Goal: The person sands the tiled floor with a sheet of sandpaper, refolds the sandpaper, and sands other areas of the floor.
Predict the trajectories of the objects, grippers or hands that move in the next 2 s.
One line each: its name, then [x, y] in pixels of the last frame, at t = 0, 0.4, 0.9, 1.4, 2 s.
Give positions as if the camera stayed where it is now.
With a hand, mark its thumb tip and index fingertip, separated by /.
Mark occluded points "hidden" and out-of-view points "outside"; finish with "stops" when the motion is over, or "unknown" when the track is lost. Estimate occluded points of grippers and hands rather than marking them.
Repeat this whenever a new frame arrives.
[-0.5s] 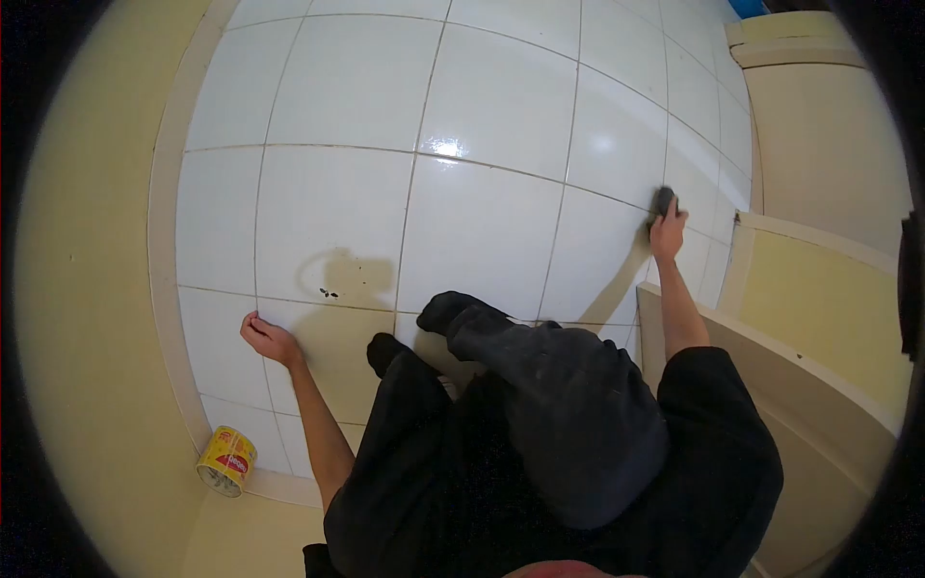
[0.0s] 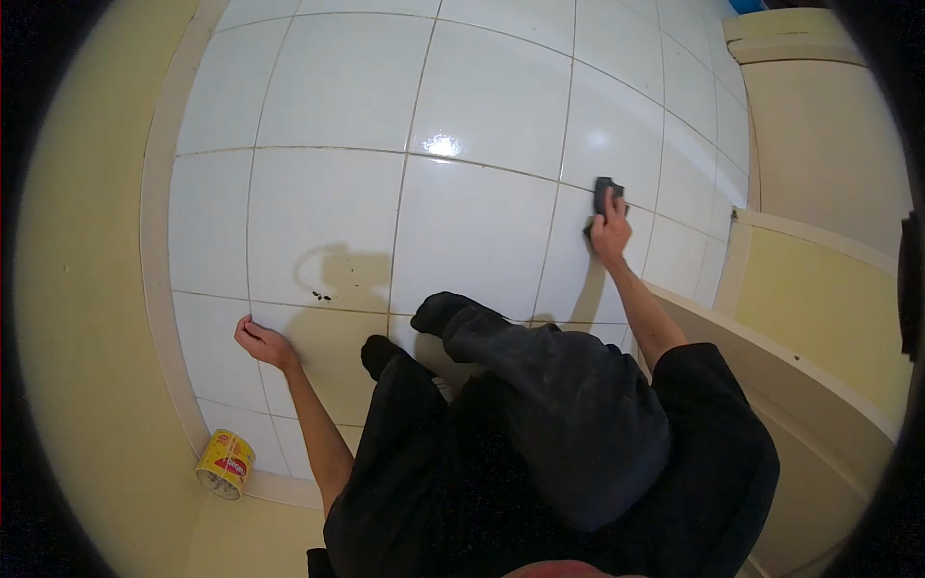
dark gray sandpaper sheet: [606, 202] [462, 183] [554, 181] [562, 237] [491, 236]
right hand: [601, 215]/[609, 188] [452, 213]/[452, 173] [563, 191]/[553, 160] [549, 257]/[552, 221] [469, 246]/[471, 213]

